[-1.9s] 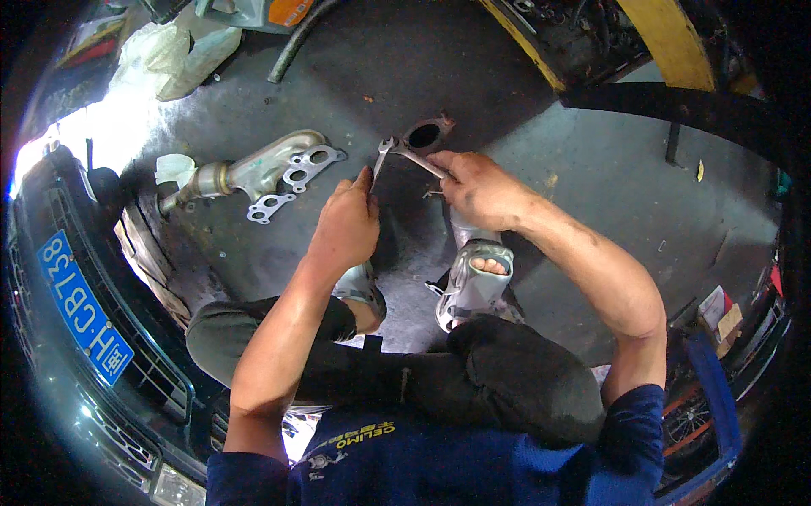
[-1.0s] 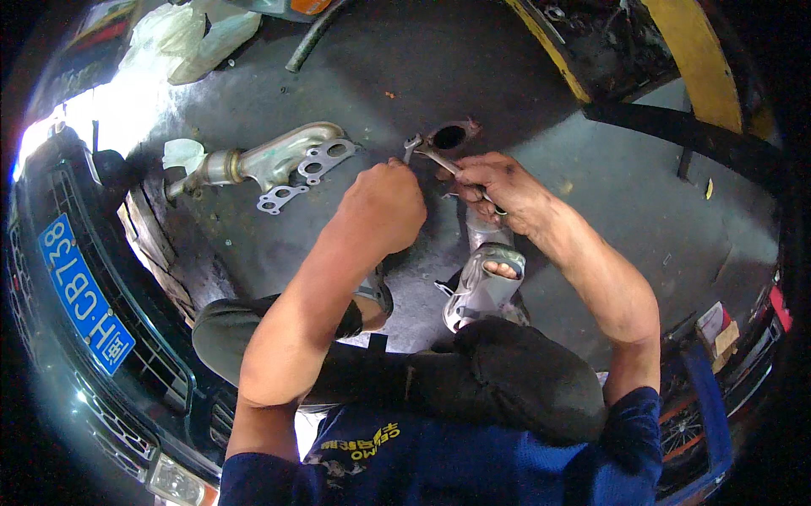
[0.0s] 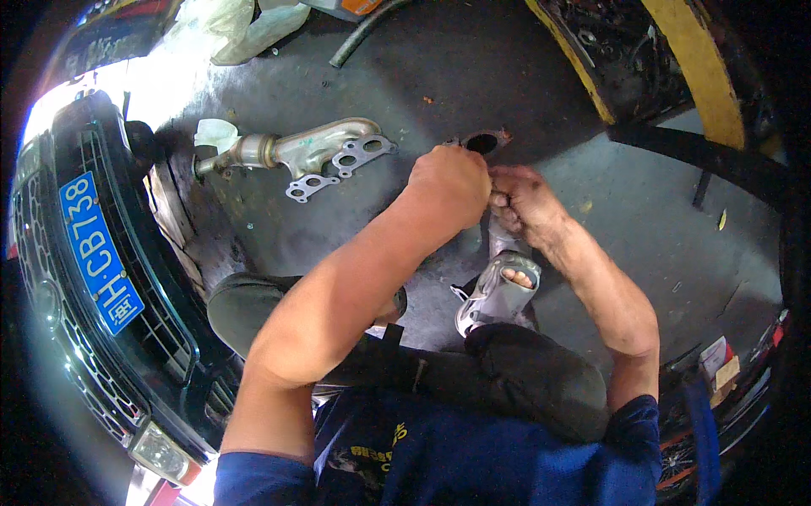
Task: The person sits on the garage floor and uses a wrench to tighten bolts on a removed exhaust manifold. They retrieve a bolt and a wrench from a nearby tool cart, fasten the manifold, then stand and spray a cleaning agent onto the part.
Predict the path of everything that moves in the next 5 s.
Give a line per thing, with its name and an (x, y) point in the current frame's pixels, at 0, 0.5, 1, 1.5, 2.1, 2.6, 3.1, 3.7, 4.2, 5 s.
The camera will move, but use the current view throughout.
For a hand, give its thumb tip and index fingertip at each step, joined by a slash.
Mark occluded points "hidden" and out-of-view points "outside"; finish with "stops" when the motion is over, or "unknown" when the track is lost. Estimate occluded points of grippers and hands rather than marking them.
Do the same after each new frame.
silver combination wrench: (433, 162) (429, 163) (424, 160) (398, 163) (429, 168) (418, 168) (405, 132) (424, 117) (430, 116) (400, 144)
silver combination wrench: (471, 189) (440, 179) (428, 174) (457, 195) (478, 158) (471, 141) (474, 144) (455, 179) (416, 178) (486, 167)
left hand: (464, 188)/(457, 182) (400, 203)/(420, 154) (393, 185)/(420, 148) (392, 186)/(396, 152) (424, 192)/(417, 173) (415, 192)/(409, 169) (427, 156)/(417, 158) (439, 142)/(438, 141) (439, 143)/(440, 142) (409, 167)/(407, 179)
right hand: (488, 180)/(489, 186) (412, 195)/(412, 195) (403, 176)/(408, 172) (455, 216)/(462, 226) (489, 165)/(490, 182) (492, 140)/(507, 126) (494, 145)/(504, 135) (450, 195)/(457, 197) (384, 195)/(378, 208) (492, 170)/(487, 194)

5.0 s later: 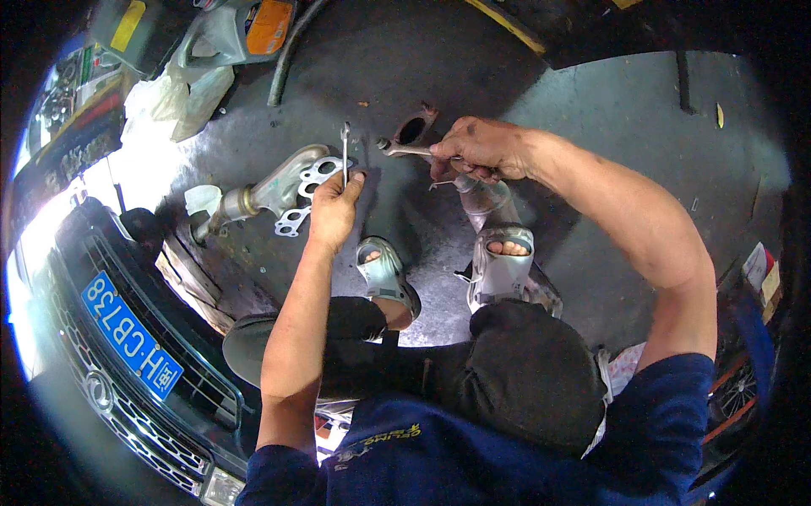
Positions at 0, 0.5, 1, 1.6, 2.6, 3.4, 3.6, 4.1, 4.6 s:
silver combination wrench: (345, 158) (347, 175) (319, 185) (339, 183) (338, 183) (371, 173) stops
silver combination wrench: (423, 152) (406, 165) (376, 178) (416, 165) (376, 186) (406, 167) (403, 166) (384, 175) (383, 174)
left hand: (360, 176)/(364, 188) (359, 192)/(359, 213) (333, 204)/(334, 220) (350, 203)/(342, 221) (340, 202)/(337, 220) (372, 189)/(372, 202) (370, 193)/(369, 206) (370, 187)/(367, 198) (378, 182)/(386, 202)
right hand: (430, 152)/(435, 178) (396, 174)/(398, 189) (346, 192)/(350, 214) (411, 182)/(435, 203) (358, 205)/(365, 224) (394, 174)/(415, 194) (397, 171)/(413, 194) (378, 210)/(378, 199) (377, 210)/(377, 205)

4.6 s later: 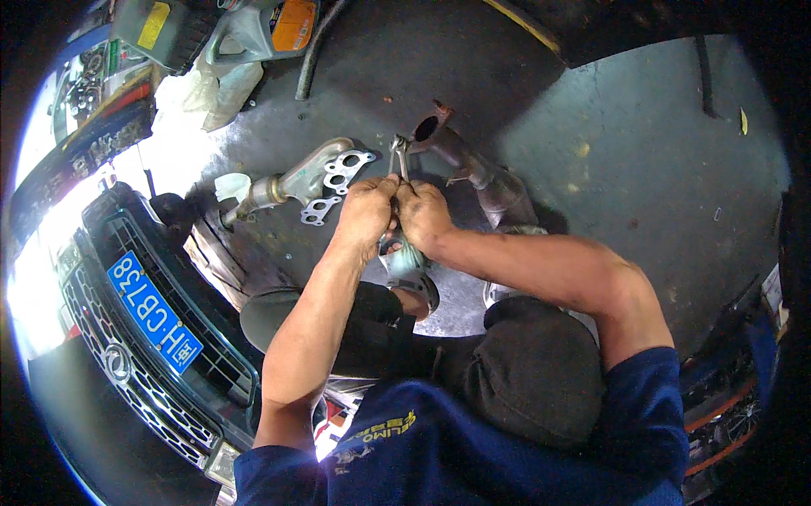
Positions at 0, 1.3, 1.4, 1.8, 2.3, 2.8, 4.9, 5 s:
silver combination wrench: (392, 166) (407, 153) (409, 155) (415, 157) (416, 167) (425, 166) (394, 112) (396, 111)
silver combination wrench: (404, 168) (412, 209) (420, 207) (424, 210) (431, 219) (437, 214) (416, 159) (417, 160)
left hand: (396, 176)/(404, 195) (434, 161)/(430, 179) (435, 161)/(435, 184) (435, 158)/(443, 175) (439, 182)/(442, 171) (445, 193)/(445, 178) (401, 113)/(417, 127) (403, 112)/(419, 126)
right hand: (397, 202)/(397, 198) (402, 186)/(401, 197) (408, 181)/(405, 192) (416, 146)/(404, 181) (406, 187)/(409, 203) (440, 194)/(428, 202) (430, 200)/(435, 163) (430, 200)/(436, 165)

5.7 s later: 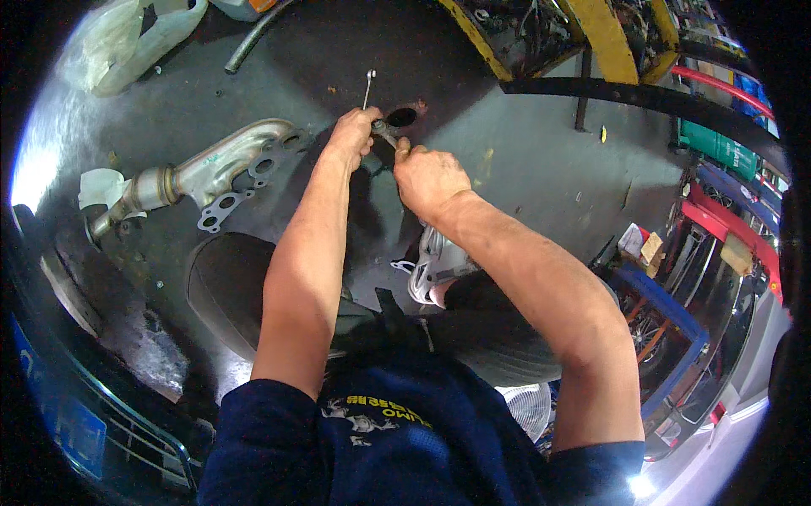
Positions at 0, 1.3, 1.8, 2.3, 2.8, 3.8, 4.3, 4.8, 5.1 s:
silver combination wrench: (367, 96) (373, 88) (370, 96) (360, 103) (359, 121) (491, 185) (499, 207) (488, 206) (490, 195)
silver combination wrench: (393, 142) (408, 131) (402, 140) (392, 149) (438, 154) (490, 189) (498, 207) (485, 208) (497, 197)
left hand: (378, 111)/(376, 120) (388, 101)/(388, 110) (386, 102)/(383, 113) (378, 101)/(369, 127) (383, 122)/(381, 142) (454, 160)/(438, 149) (543, 61)/(525, 36) (513, 143)/(494, 110) (466, 125)/(451, 103)
right hand: (412, 171)/(410, 153) (437, 161)/(421, 128) (418, 170)/(416, 138) (409, 184)/(410, 175) (452, 186)/(452, 161) (482, 204)/(479, 202) (491, 227)/(489, 224) (477, 226)/(486, 223) (486, 209)/(494, 206)

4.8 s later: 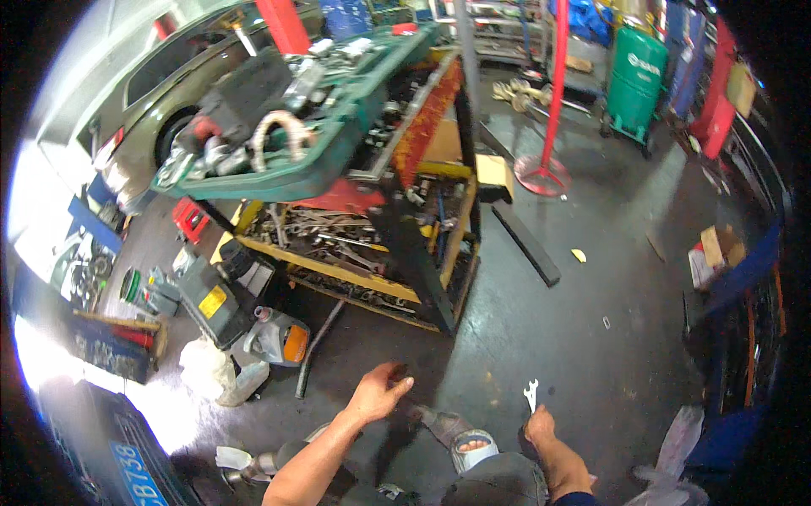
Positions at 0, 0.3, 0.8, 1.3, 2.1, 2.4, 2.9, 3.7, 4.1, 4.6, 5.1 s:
left hand: (410, 380)/(399, 366) (377, 390)/(373, 380) (373, 382)/(376, 376) (326, 383)/(311, 383) (378, 460)/(370, 451) outside unknown
right hand: (529, 420)/(537, 411) (526, 403)/(533, 395) (448, 393)/(440, 368) (342, 447)/(305, 421) outside/(352, 505) outside (249, 465)/(255, 436) unknown

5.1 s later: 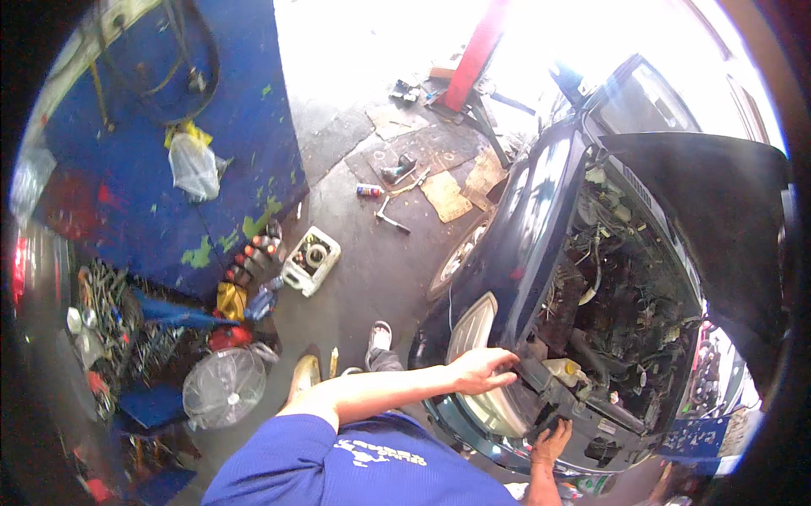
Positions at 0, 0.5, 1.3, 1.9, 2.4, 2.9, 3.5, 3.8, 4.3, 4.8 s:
blue and white spray can with red top: (370, 191) (370, 191) (370, 191) (370, 191) (370, 198) (378, 144) (342, 146) (307, 197) (300, 408) outside
left hand: (511, 378)/(515, 358) (435, 237)/(430, 240) (344, 167)/(338, 166) (362, 209)/(351, 207) (354, 212)/(345, 212) (381, 175)/(368, 176) (364, 149)/(333, 163) (331, 192)/(300, 220) (358, 455)/(366, 458) (407, 453)/(417, 447)
right hand: (548, 432)/(562, 420) (536, 450)/(547, 452) (461, 279)/(459, 285) (380, 199)/(383, 207) (370, 198)/(374, 201) (384, 153)/(376, 156) (336, 143)/(323, 134) (302, 201)/(278, 191) (297, 420)/(268, 429) outside

